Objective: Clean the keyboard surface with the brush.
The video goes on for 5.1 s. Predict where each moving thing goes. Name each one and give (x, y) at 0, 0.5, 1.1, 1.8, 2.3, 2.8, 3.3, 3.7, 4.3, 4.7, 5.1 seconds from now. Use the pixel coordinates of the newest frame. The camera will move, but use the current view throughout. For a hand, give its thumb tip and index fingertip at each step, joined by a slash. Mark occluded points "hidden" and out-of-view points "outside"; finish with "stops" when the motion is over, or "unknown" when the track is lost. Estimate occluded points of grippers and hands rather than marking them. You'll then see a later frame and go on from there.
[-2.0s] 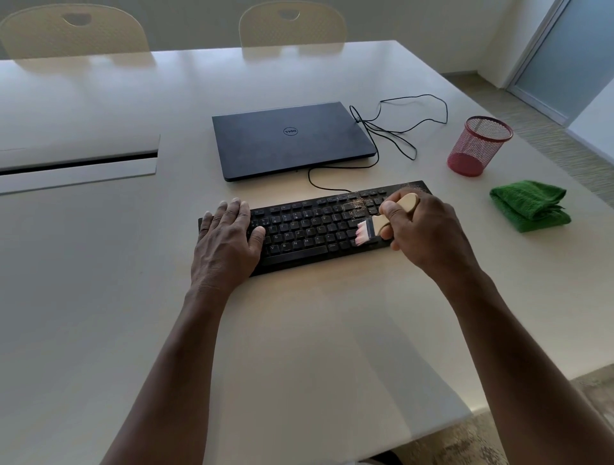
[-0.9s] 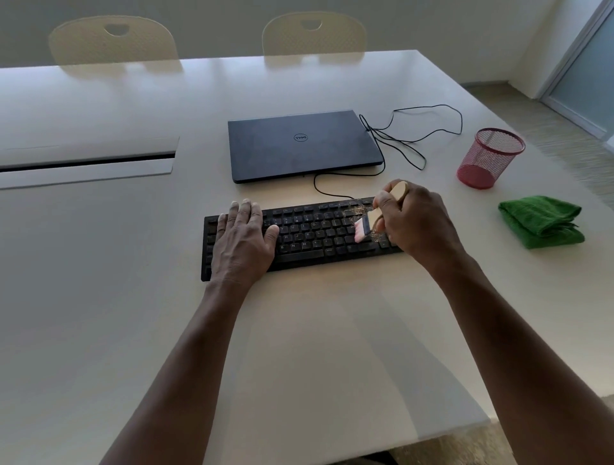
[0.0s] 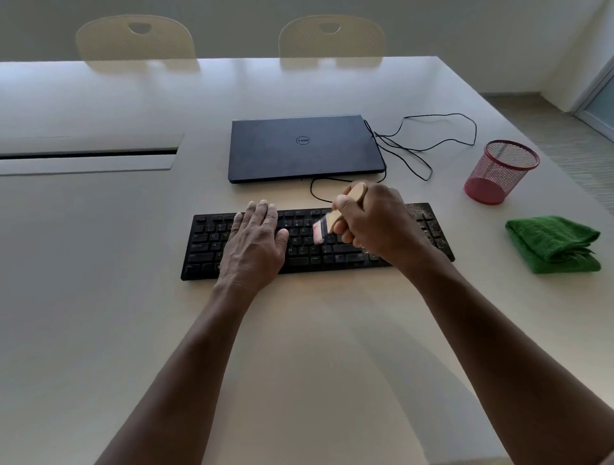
wooden-handled paintbrush with pink bristles: (337, 217) (332, 216) (355, 210) (329, 205) (334, 216) (347, 222) (341, 222) (338, 215) (354, 207) (365, 197) (346, 195)
left hand: (281, 226)/(268, 200) (288, 223)/(274, 198) (286, 223)/(275, 197) (274, 225)/(264, 200) (277, 238)/(261, 206) (293, 264)/(276, 220) (262, 260)/(243, 220) (222, 251)/(197, 213) (230, 278)/(187, 215) (226, 279)/(184, 217) (215, 276)/(182, 220)
right hand: (340, 194)/(335, 204) (330, 193)/(334, 209) (355, 182)/(362, 200) (329, 182)/(325, 194) (336, 193)/(333, 201) (350, 200)/(347, 210) (342, 197)/(342, 207) (337, 191)/(340, 203) (356, 183)/(359, 197) (367, 172)/(365, 184) (349, 173)/(347, 183)

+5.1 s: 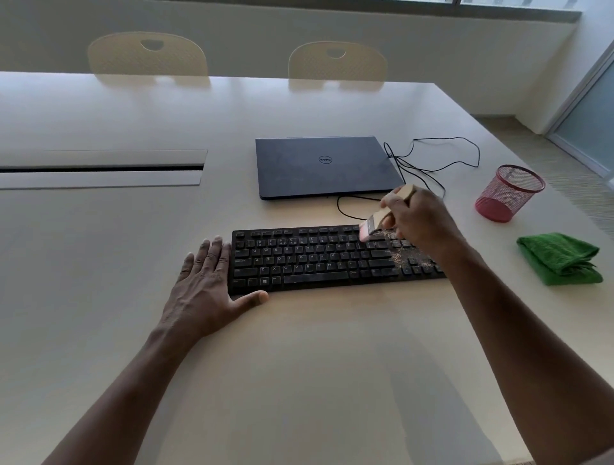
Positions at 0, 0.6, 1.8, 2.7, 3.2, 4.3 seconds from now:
wooden-handled paintbrush with pink bristles: (385, 214) (384, 217) (392, 215) (401, 206) (398, 196) (397, 213)
left hand: (264, 291)/(223, 236) (265, 290)/(224, 237) (265, 297)/(220, 251) stops
right hand: (389, 194)/(385, 203) (384, 189)/(383, 202) (392, 194)/(388, 209) (401, 181)/(400, 193) (396, 170)/(394, 186) (401, 193)/(401, 202)

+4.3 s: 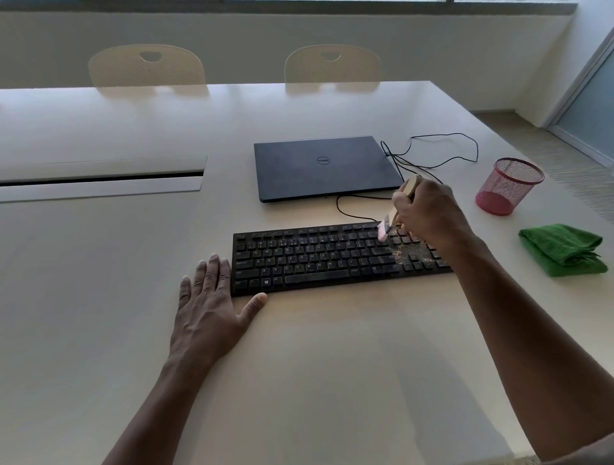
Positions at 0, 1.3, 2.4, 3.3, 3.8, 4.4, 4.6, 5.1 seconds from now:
wooden-handled paintbrush with pink bristles: (395, 210) (322, 251) (294, 255) (283, 263) (267, 232) (260, 234) (257, 244) (262, 248)
left hand: (261, 290)/(219, 252) (280, 290)/(230, 239) (279, 290)/(228, 239) (273, 291)/(222, 244) (264, 292)/(224, 246) stops
right hand: (398, 190)/(399, 199) (328, 228)/(328, 237) (297, 240)/(292, 245) (280, 245)/(281, 247) (265, 227)/(264, 224) (254, 220)/(255, 223) (251, 232)/(252, 236) (252, 225)/(259, 232)

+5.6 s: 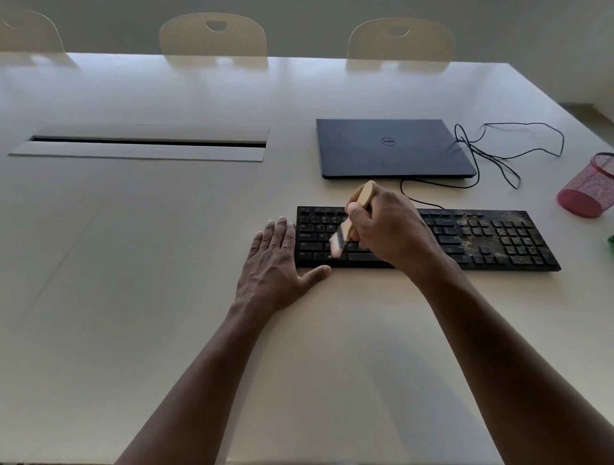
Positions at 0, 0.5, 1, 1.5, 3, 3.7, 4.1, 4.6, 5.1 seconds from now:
wooden-handled paintbrush with pink bristles: (350, 221) (361, 227) (400, 225) (423, 218) (466, 207) (497, 198) (503, 204) (492, 226) (501, 226)
left hand: (329, 264)/(288, 218) (331, 267)/(287, 214) (370, 267)/(335, 201) (369, 230)/(347, 196) (432, 253)/(392, 198) (407, 228)/(389, 196) stops
right hand: (351, 198)/(349, 207) (371, 211)/(364, 213) (406, 208)/(400, 214) (432, 200)/(421, 204) (477, 183)/(467, 191) (504, 175)/(493, 184) (512, 179)/(498, 194) (495, 209)/(494, 214) (503, 213)/(499, 219)

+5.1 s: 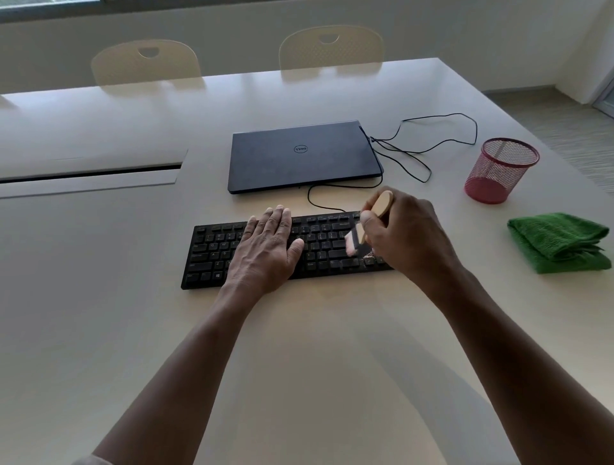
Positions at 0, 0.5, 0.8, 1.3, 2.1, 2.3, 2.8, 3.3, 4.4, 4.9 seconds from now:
wooden-handled paintbrush with pink bristles: (366, 227) (368, 251) (365, 249) (355, 230) (342, 229) (348, 237) (341, 241) (371, 231) (368, 248) (358, 250)
right hand: (364, 213)/(363, 219) (366, 230)/(366, 238) (364, 230)/(364, 236) (352, 209)/(354, 215) (338, 205)/(343, 218) (344, 214)/(347, 222) (340, 216)/(340, 225) (371, 209)/(366, 218) (371, 234)/(366, 241) (352, 225)/(359, 244)

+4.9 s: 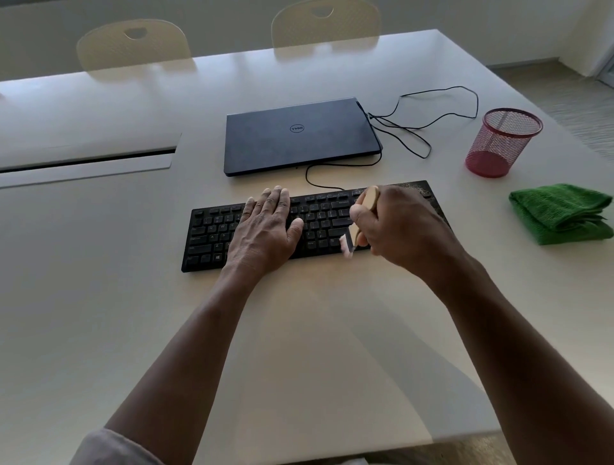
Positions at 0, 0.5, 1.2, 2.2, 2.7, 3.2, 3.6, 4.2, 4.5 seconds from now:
wooden-handled paintbrush with pink bristles: (358, 225) (353, 211) (372, 199) (371, 210) (363, 198) (373, 183) (369, 169) (356, 161) (362, 152)
right hand: (352, 199)/(358, 219) (344, 180)/(353, 201) (368, 172)/(371, 187) (371, 178)/(373, 194) (367, 169)/(366, 186) (369, 156)/(376, 167) (364, 157)/(370, 153) (354, 140)/(357, 152) (356, 136)/(361, 147)

